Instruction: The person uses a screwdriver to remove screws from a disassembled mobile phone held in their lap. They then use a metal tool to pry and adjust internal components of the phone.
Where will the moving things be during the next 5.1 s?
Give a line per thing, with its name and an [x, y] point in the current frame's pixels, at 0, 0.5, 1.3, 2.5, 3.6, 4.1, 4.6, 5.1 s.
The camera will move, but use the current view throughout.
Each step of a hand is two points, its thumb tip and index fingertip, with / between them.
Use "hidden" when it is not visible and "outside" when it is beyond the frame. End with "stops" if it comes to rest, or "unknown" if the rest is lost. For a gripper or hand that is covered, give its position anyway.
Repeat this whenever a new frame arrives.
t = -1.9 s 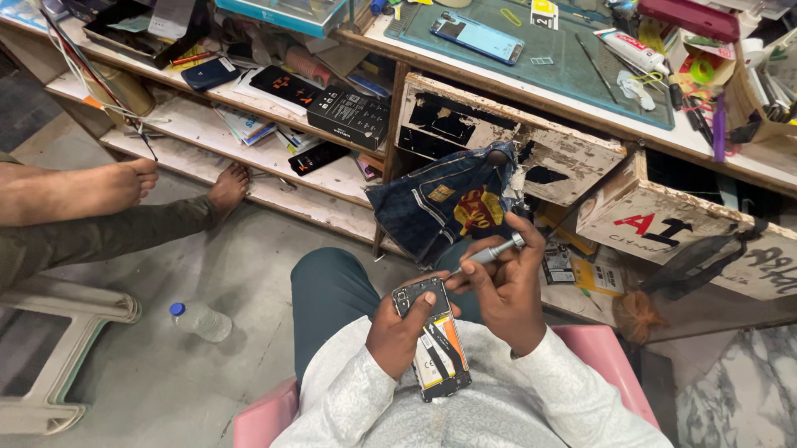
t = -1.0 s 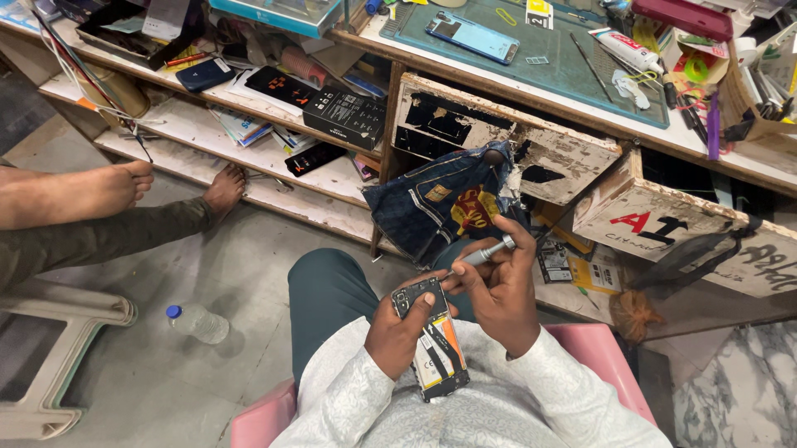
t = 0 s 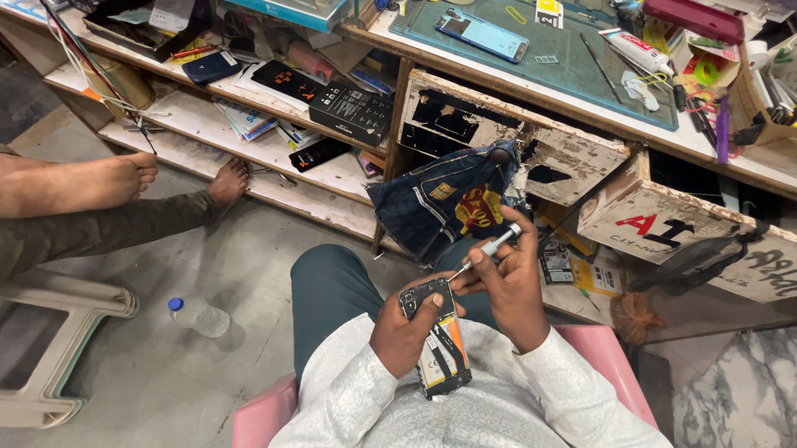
gray precision screwdriver: [487, 250] [489, 251] [471, 269] stops
right hand: [476, 252]/[505, 210] [475, 254]/[510, 211] [458, 282]/[484, 243] [452, 280]/[467, 240] [455, 275]/[468, 235] [455, 277]/[465, 239] stops

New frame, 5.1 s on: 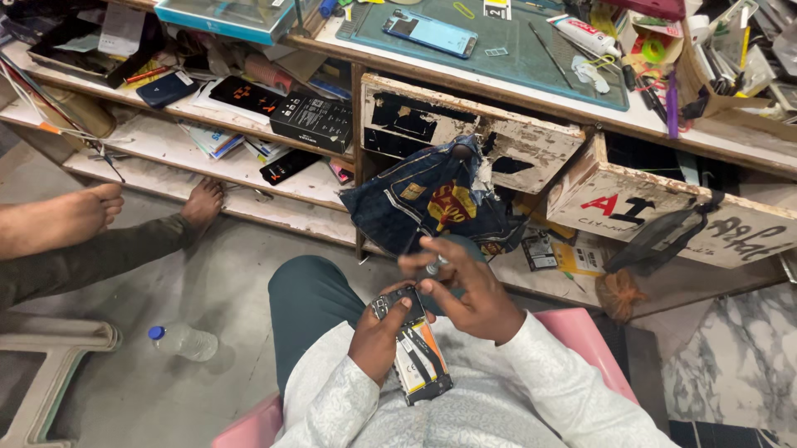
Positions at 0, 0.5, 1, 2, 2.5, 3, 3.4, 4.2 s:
gray precision screwdriver: [432, 269] [435, 265] [431, 266] [502, 10] [503, 14] [502, 14] [510, 12] [445, 234]
left hand: [406, 299]/[417, 286] [405, 302]/[419, 287] [407, 301]/[420, 285] [404, 294]/[419, 283] [406, 295]/[422, 282] [408, 297]/[424, 284] [407, 297]/[423, 283] [368, 284]/[409, 274]
right hand: [424, 285]/[423, 240] [426, 287]/[428, 239] [421, 283]/[421, 236] [488, 0]/outside [490, 7]/outside [487, 10]/outside [495, 5]/outside [450, 234]/[463, 192]

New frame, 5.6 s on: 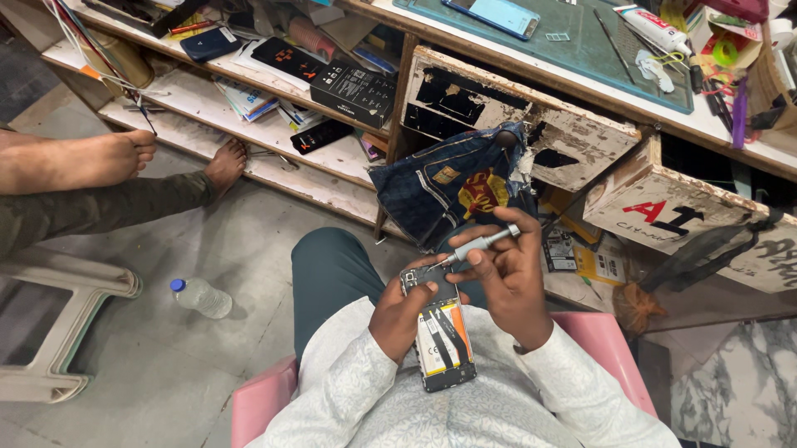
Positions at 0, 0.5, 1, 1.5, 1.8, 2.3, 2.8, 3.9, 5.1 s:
gray precision screwdriver: [473, 248] [459, 261] [452, 263] [451, 263] [450, 263] [444, 267] [440, 265] [439, 263] [447, 259]
left hand: [431, 286]/[448, 260] [435, 284]/[447, 268] [441, 285]/[447, 279] [440, 284]/[451, 283] [439, 283]/[450, 280] [437, 282]/[449, 277] stops
right hand: [473, 253]/[498, 210] [456, 273]/[477, 235] [447, 273]/[464, 240] [445, 274]/[462, 239] [443, 275]/[459, 240] [438, 277]/[448, 246] [432, 278]/[443, 239] [433, 276]/[427, 234] [429, 275]/[430, 231]

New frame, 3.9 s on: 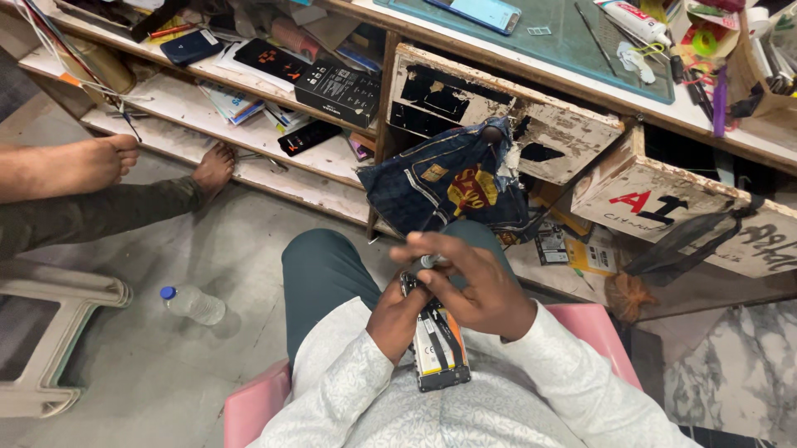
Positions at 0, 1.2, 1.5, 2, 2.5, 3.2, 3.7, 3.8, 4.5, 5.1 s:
gray precision screwdriver: [427, 263] [435, 258] [434, 261] [437, 261] [436, 265] [442, 251] [479, 244] [478, 246] [474, 247] [468, 242]
left hand: [426, 283]/[437, 269] [429, 287]/[440, 270] [429, 291]/[440, 276] [429, 289]/[441, 274] [429, 287]/[442, 271] [432, 288]/[443, 269] [440, 296]/[454, 268] [440, 297]/[455, 269] [440, 298]/[454, 271] [440, 297]/[456, 277]
right hand: [422, 276]/[413, 234] [418, 275]/[417, 231] [420, 277]/[420, 233] [419, 279]/[428, 235] [420, 279]/[420, 237] [429, 265]/[441, 211] [470, 249]/[483, 196] [467, 251]/[481, 198] [463, 251]/[474, 200] [456, 248]/[465, 198]

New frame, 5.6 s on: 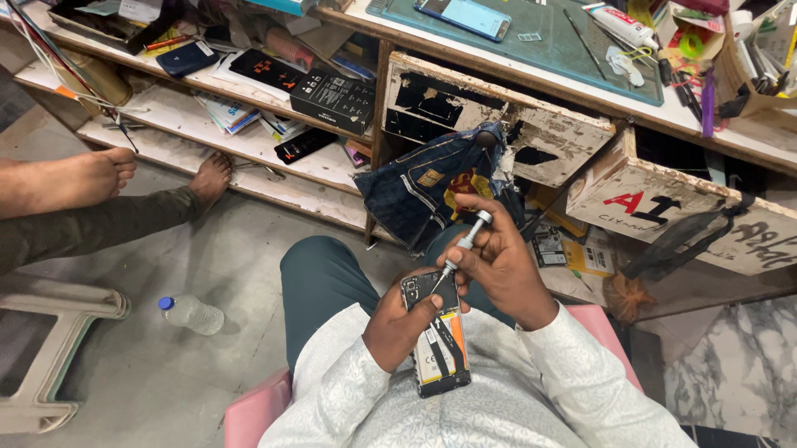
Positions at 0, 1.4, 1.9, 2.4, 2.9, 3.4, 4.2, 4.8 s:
gray precision screwdriver: [463, 245] [432, 289] [428, 294] [432, 290] [429, 289] [431, 288] [429, 285] outside
left hand: [439, 300]/[452, 278] [364, 272]/[438, 273] [360, 272]/[437, 285] [359, 277]/[431, 273] [357, 275]/[431, 283] [361, 272]/[435, 282] [362, 272]/[428, 268] [376, 266]/[439, 270]
right hand: [452, 251]/[460, 198] [431, 308]/[422, 259] [421, 312]/[415, 268] [420, 310]/[418, 257] [417, 308]/[420, 261] [417, 313]/[416, 265] [417, 307]/[417, 248] outside

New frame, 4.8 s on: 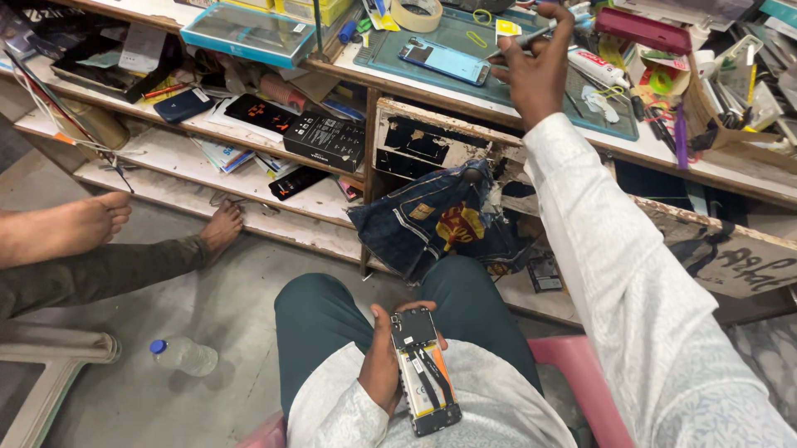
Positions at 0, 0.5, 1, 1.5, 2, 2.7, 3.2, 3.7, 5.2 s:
gray precision screwdriver: [523, 40] [510, 47] [512, 45] [516, 45] [535, 49] [469, 289] [466, 291] [466, 291] [460, 309]
left hand: [370, 304]/[433, 306] [373, 301]/[436, 306] [373, 300]/[435, 307] [373, 299]/[435, 308] [386, 301]/[438, 304] [404, 322]/[433, 313] [420, 327]/[434, 312] [416, 323]/[429, 310] [413, 320]/[426, 312]
right hand: [501, 36]/outside [493, 41]/[525, 18] [491, 41]/[524, 20] [495, 38]/[531, 11] [514, 39]/[555, 12] [459, 298]/[481, 246] [458, 296]/[482, 247] [456, 298]/[478, 252] [447, 324]/[469, 279]

